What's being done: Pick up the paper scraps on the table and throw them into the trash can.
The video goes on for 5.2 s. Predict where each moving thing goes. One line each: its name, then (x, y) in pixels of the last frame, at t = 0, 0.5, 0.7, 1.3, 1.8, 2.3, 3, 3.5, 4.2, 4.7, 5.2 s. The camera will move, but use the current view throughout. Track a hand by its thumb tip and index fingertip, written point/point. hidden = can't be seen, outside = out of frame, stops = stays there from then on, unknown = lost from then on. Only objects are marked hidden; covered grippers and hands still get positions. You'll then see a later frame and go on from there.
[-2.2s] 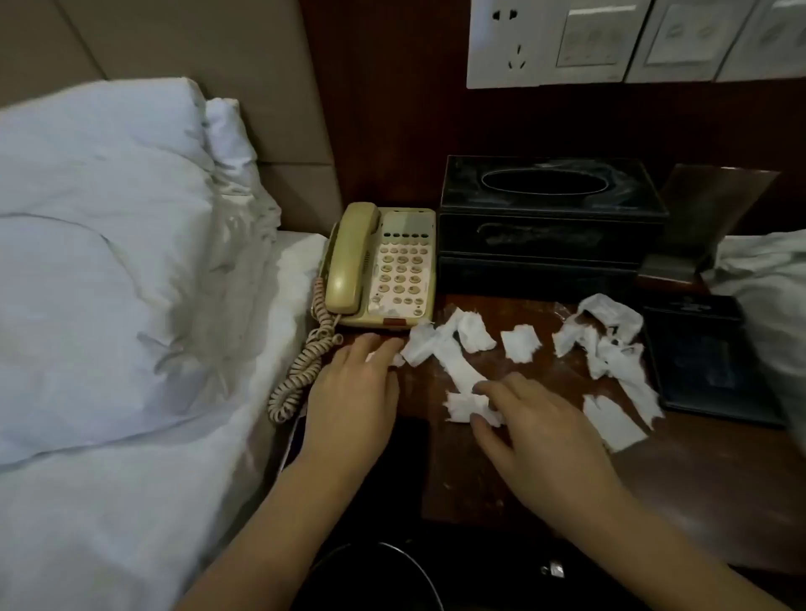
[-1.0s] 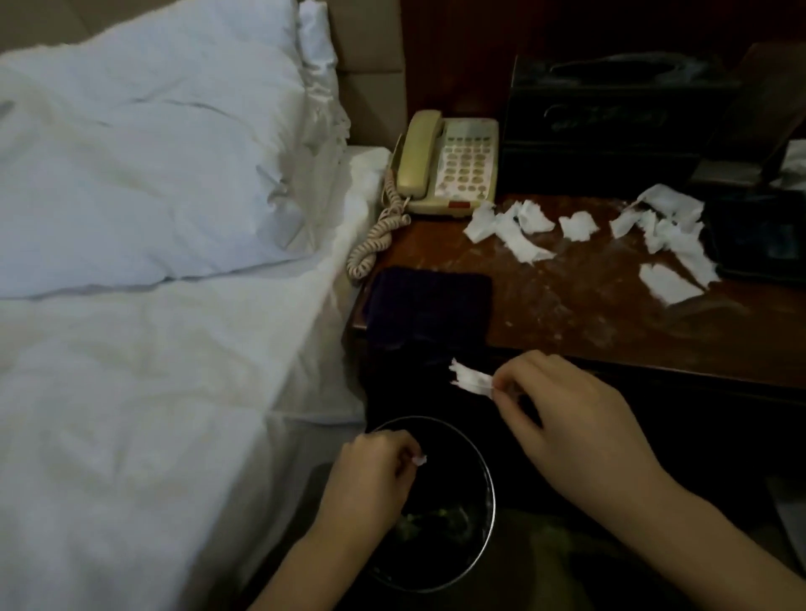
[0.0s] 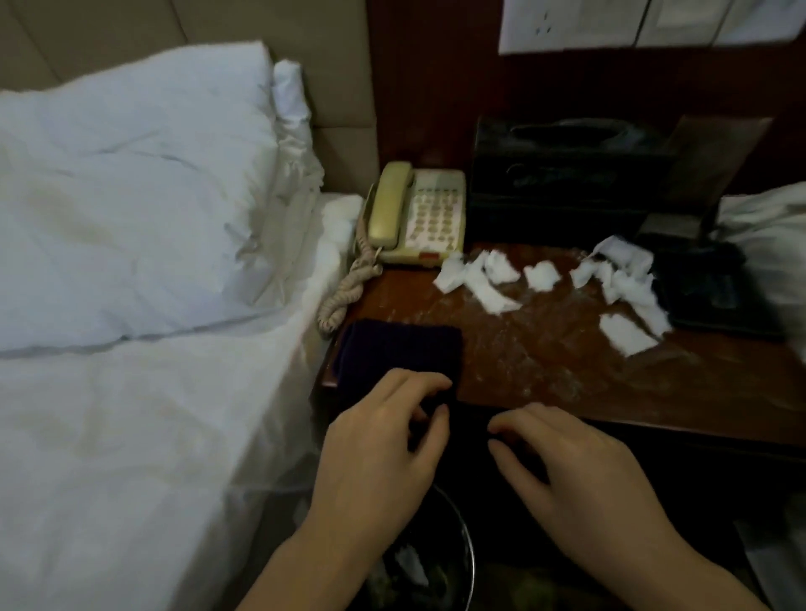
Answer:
long white paper strip: (476, 282) (476, 282) (476, 282) (482, 274) (456, 291) (382, 540) (380, 582) hidden hidden hidden hidden
small square paper scrap: (542, 276) (542, 276) (542, 276) (544, 272) (539, 289) (435, 504) hidden hidden hidden hidden hidden
small crumpled paper scrap: (500, 267) (500, 267) (500, 267) (500, 267) (500, 267) (500, 267) (500, 267) (500, 267) (523, 280) (446, 459) hidden
flat white paper scrap: (626, 334) (626, 334) (626, 334) (626, 334) (626, 334) (626, 334) (626, 334) (626, 334) (620, 328) (525, 407) hidden
left hand: (448, 411)/(455, 382) (492, 281)/(475, 252) (488, 283)/(472, 262) (469, 263)/(469, 265) (441, 292)/(439, 290) (369, 521)/(374, 516) (373, 482)/(381, 466) (508, 293)/(508, 279) (519, 273)/(517, 272) (441, 465)/(441, 465) (362, 518)/(376, 501)
right hand: (485, 452)/(478, 438) (562, 305)/(558, 301) (544, 278)/(543, 271) (559, 267)/(554, 273) (546, 296)/(545, 296) (441, 499)/(436, 497) (436, 518)/(422, 480) (620, 332)/(606, 321) (629, 325)/(631, 329) (543, 407)/(540, 414) (423, 541)/(421, 536)

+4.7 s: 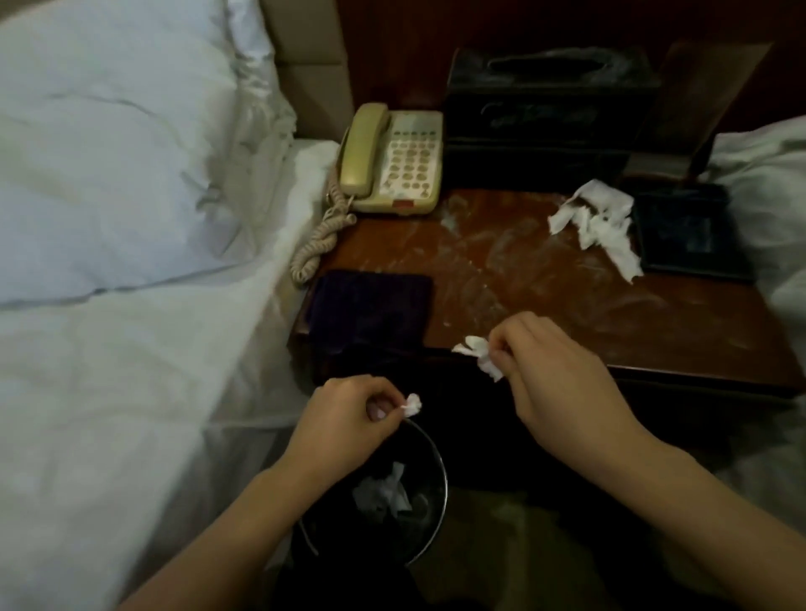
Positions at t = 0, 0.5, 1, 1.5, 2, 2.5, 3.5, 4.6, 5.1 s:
twisted white paper scrap: (569, 219) (569, 219) (569, 219) (569, 219) (572, 218) (576, 231) (426, 424) hidden hidden
bunch of large white paper scraps: (612, 227) (612, 227) (612, 227) (612, 227) (619, 228) (592, 201) (529, 352) hidden hidden
left hand: (405, 410)/(405, 409) (336, 457)/(350, 442) (486, 294)/(497, 286) (590, 228)/(591, 201) (567, 215)/(580, 193) (566, 218)/(566, 218) (411, 432)/(413, 423) (483, 313)/(494, 302) (551, 247)/(558, 241)
right hand: (496, 355)/(492, 361) (395, 476)/(394, 472) (570, 322)/(565, 312) (621, 246)/(617, 216) (626, 239)/(626, 240) (607, 193)/(608, 195) (532, 366)/(530, 338) (543, 314)/(547, 312) (593, 219)/(594, 217)

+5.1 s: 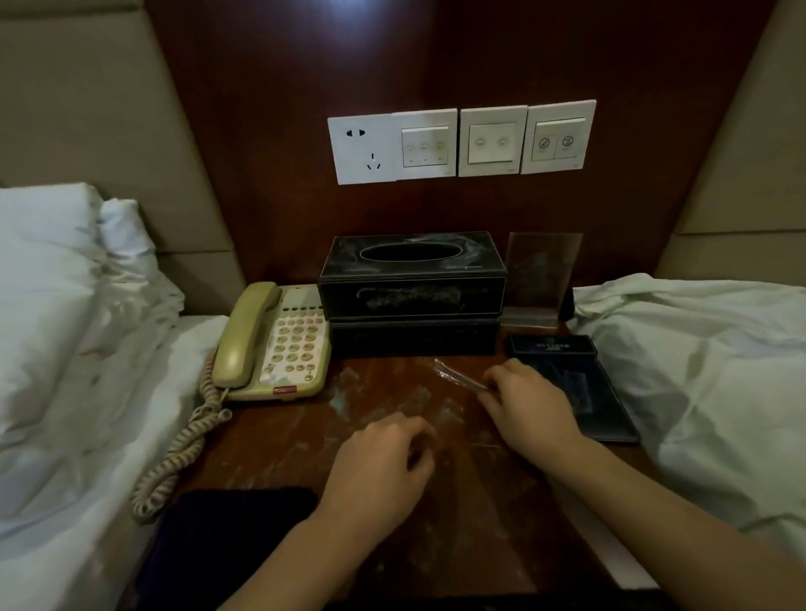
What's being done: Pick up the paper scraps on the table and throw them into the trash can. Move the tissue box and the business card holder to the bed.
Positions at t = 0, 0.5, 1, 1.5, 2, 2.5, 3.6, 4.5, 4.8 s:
clear plastic wrapper: (460, 377) outside hidden hidden hidden hidden hidden hidden hidden
black tissue box: (413, 291) (413, 291) (413, 291) (413, 291) (413, 291) (414, 291) (426, 316) outside outside
left hand: (434, 438)/(443, 426) (302, 588)/(319, 561) outside outside (403, 374)/(383, 335) (369, 326)/(339, 303) (321, 283)/(340, 318) (756, 268)/(706, 325) outside
right hand: (479, 388)/(482, 383) outside outside outside (498, 408)/(495, 392) (488, 315)/(481, 318) (516, 268)/(481, 301) outside outside

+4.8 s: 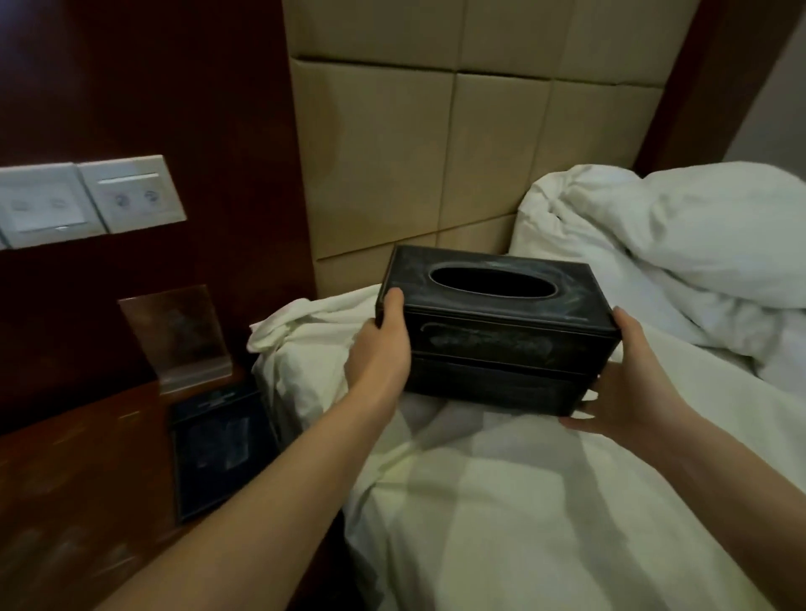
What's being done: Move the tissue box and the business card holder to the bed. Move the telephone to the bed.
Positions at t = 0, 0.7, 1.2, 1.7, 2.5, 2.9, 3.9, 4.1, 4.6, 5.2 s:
clear acrylic card holder: (179, 338) (179, 338) (179, 338) (180, 338) (194, 302) (430, 229) (496, 224) stops
black leather notepad holder: (222, 447) (222, 447) (222, 447) (227, 443) (344, 436) (554, 385) (553, 298) (541, 287) stops
left hand: (392, 279)/(398, 320) (423, 314)/(411, 322) (144, 429)/(134, 418) (170, 356)/(167, 349) (187, 340)/(193, 332) (412, 267)/(419, 261) (485, 262)/(470, 255) (441, 324)/(436, 308) outside outside
right hand: (608, 308)/(554, 340) (618, 317)/(630, 304) (254, 445)/(276, 423) (256, 452)/(281, 456) (401, 451)/(401, 470) (649, 412)/(658, 431) (617, 317)/(637, 330) (578, 354)/(602, 345) outside outside

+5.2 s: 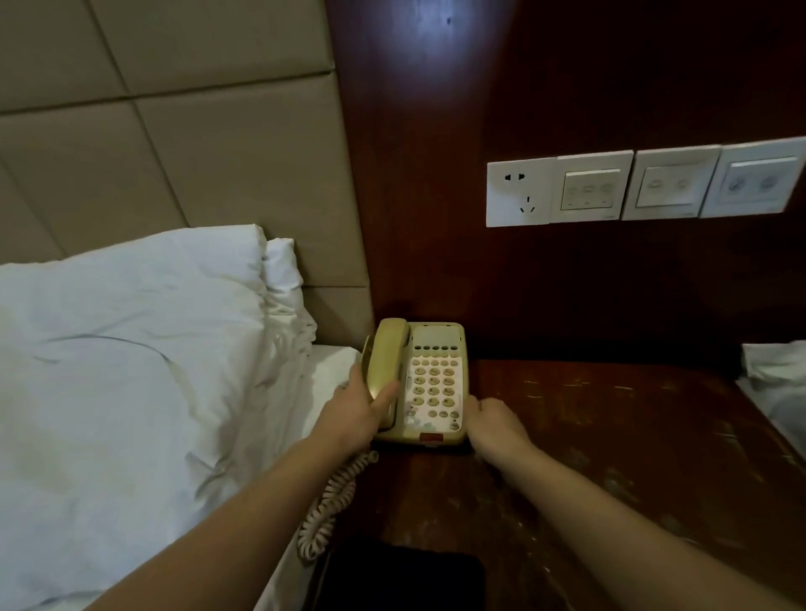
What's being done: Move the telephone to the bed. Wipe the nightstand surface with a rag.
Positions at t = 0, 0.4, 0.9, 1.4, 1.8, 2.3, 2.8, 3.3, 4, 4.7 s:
beige corded telephone: (417, 382) (421, 380) (408, 371) (463, 327) (793, 357) outside outside outside outside outside
dark navy rag: (401, 578) (401, 578) (401, 578) (401, 578) (401, 578) (401, 578) (401, 578) (401, 578) (401, 578) (427, 596)
left hand: (397, 380)/(362, 362) (412, 379)/(366, 391) (397, 370)/(375, 389) (454, 331)/(430, 349) outside/(707, 371) outside outside outside outside outside/(384, 608)
right hand: (469, 392)/(462, 420) (474, 402)/(468, 393) (458, 409)/(459, 392) (541, 370)/(534, 345) outside outside outside outside outside outside

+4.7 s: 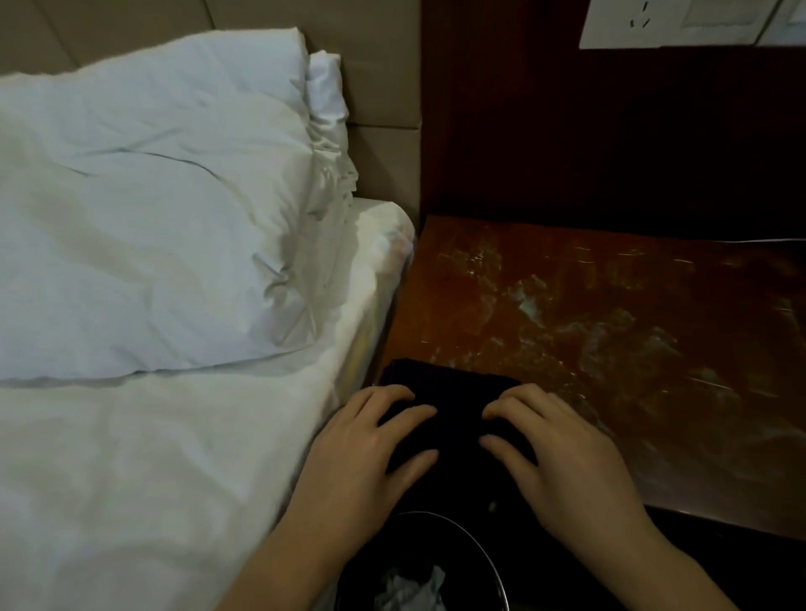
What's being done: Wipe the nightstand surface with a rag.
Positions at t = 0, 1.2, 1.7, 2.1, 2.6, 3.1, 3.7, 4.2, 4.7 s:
dark navy rag: (453, 422) (500, 390) (476, 409) (560, 414) (477, 366) (486, 358) (479, 334) (470, 272) (499, 266)
left hand: (437, 449)/(433, 409) (491, 363)/(503, 327) (418, 368)/(403, 329) (407, 374)/(386, 333) (392, 356)/(388, 328) (420, 305)/(405, 286) (413, 284)/(403, 263) (417, 285)/(404, 258) (421, 285)/(400, 262)
right hand: (477, 441)/(473, 419) (562, 349)/(567, 325) (426, 394)/(440, 350) (495, 391)/(505, 336) (425, 344)/(442, 301) (444, 328)/(456, 288) (428, 296)/(443, 265) (430, 235)/(447, 215) (456, 228)/(484, 210)

